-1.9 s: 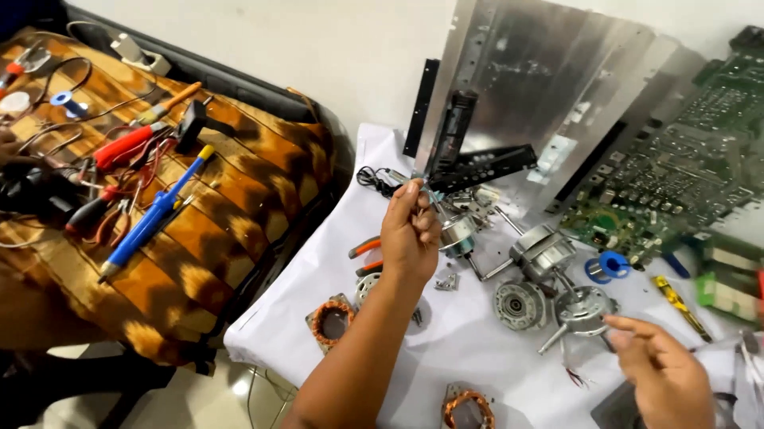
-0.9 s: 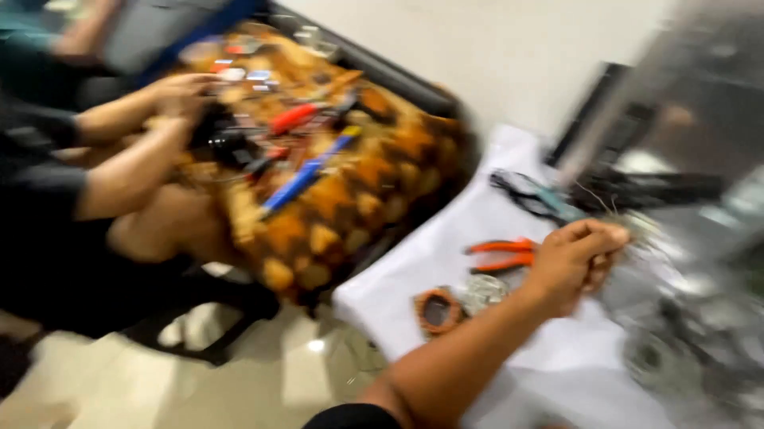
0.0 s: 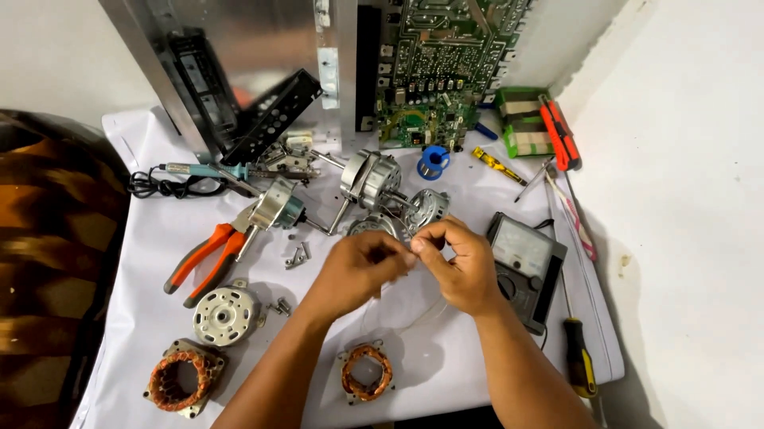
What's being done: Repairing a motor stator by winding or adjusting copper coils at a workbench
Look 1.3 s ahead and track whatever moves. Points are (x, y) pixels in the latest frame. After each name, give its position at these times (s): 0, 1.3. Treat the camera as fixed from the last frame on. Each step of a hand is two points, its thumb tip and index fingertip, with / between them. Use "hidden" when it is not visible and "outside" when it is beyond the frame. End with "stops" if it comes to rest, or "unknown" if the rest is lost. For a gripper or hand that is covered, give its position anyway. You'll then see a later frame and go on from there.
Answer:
left hand: (409, 258)/(406, 251) (407, 243)/(401, 230)

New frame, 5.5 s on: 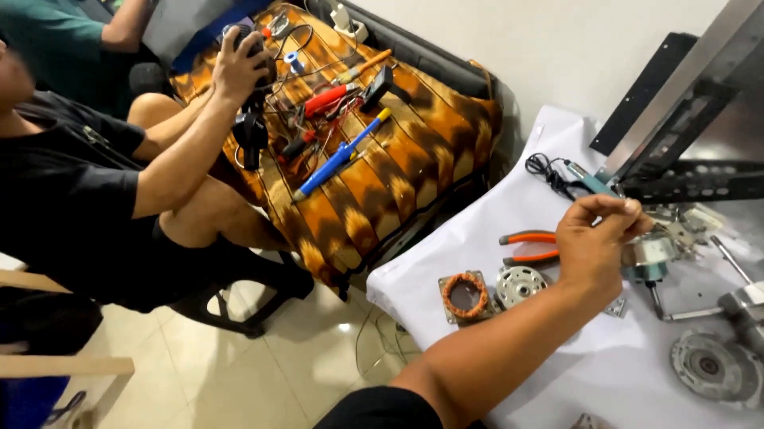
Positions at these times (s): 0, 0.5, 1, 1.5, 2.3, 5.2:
left hand: (634, 207)/(615, 213) (631, 204)/(613, 209) (620, 209)/(606, 201) (605, 196)/(585, 197) (617, 207)/(595, 208) (627, 192)/(610, 197)

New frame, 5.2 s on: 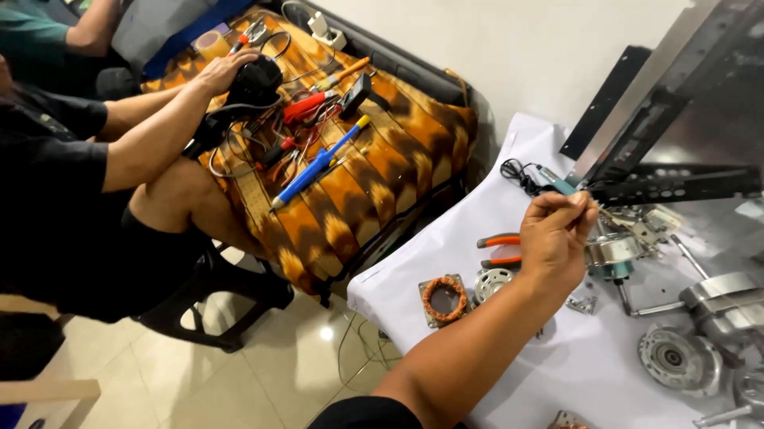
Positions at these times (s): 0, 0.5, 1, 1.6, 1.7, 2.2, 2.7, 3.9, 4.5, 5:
thin copper wire strand: hidden hidden hidden (700, 295) (694, 298) (735, 343) outside (762, 403) (750, 404) (754, 408)
left hand: (582, 193)/(566, 197) (576, 193)/(558, 202) (565, 204)/(545, 205) (551, 191)/(534, 191) (577, 198)/(555, 195) (576, 195)/(559, 190) (633, 227)/(622, 206) outside/(755, 405) (742, 396)/(735, 399) (750, 412)/(745, 391)

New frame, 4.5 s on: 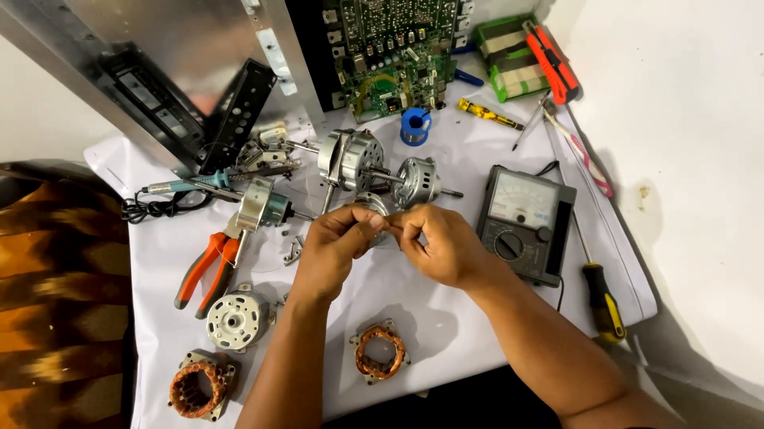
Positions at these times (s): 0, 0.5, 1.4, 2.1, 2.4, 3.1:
thin copper wire strand: (386, 223) (389, 223) (377, 216) (384, 225) (371, 218) (373, 226)
left hand: (379, 223)/(379, 228) (388, 230)/(378, 217) (372, 222)/(373, 211) (381, 230)/(374, 211) (349, 216)/(346, 199) (247, 193)/(228, 185)
right hand: (399, 227)/(412, 238) (393, 226)/(406, 234) (384, 226)/(387, 206) (386, 223)/(386, 221) (385, 227)/(381, 219) (557, 280)/(546, 259)

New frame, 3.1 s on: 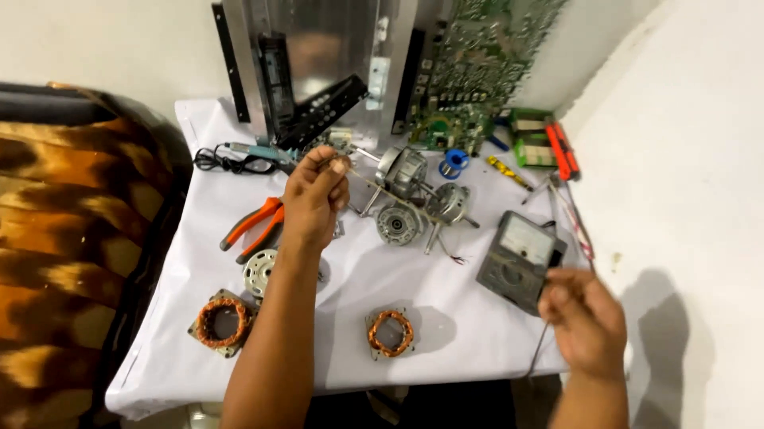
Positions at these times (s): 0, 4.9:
left hand: (341, 166)/(330, 155) (380, 313)/(371, 299)
right hand: (558, 293)/(551, 277) (465, 60)/(478, 31)

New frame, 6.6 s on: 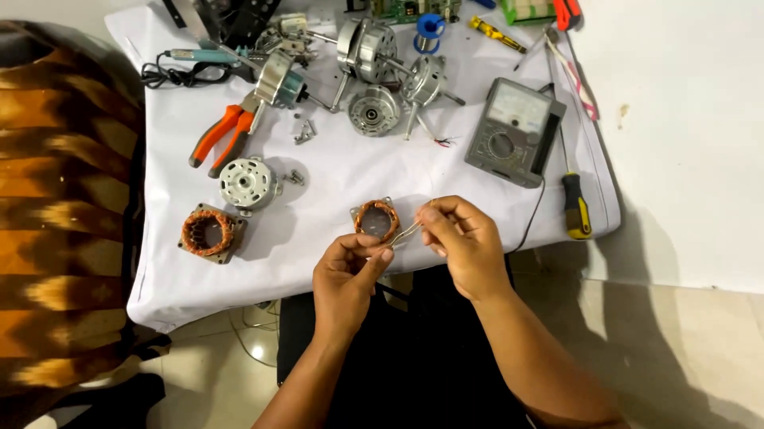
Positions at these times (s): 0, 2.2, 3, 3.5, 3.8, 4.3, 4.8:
thin copper wire strand: (405, 234) (372, 234) (375, 222) (383, 226) (384, 227) (393, 229) (396, 228)
left hand: (389, 253)/(375, 243) (283, 232)/(269, 222) (295, 210)/(274, 184) (359, 217)/(316, 179) (362, 219)/(327, 181) (370, 219)/(358, 183) (379, 225)/(385, 173)
right hand: (426, 211)/(420, 213) (708, 221)/(702, 200) (445, 239)/(431, 230) (411, 232)/(409, 233) (416, 233)/(416, 238) (411, 233)/(414, 237) (407, 231)/(408, 231)

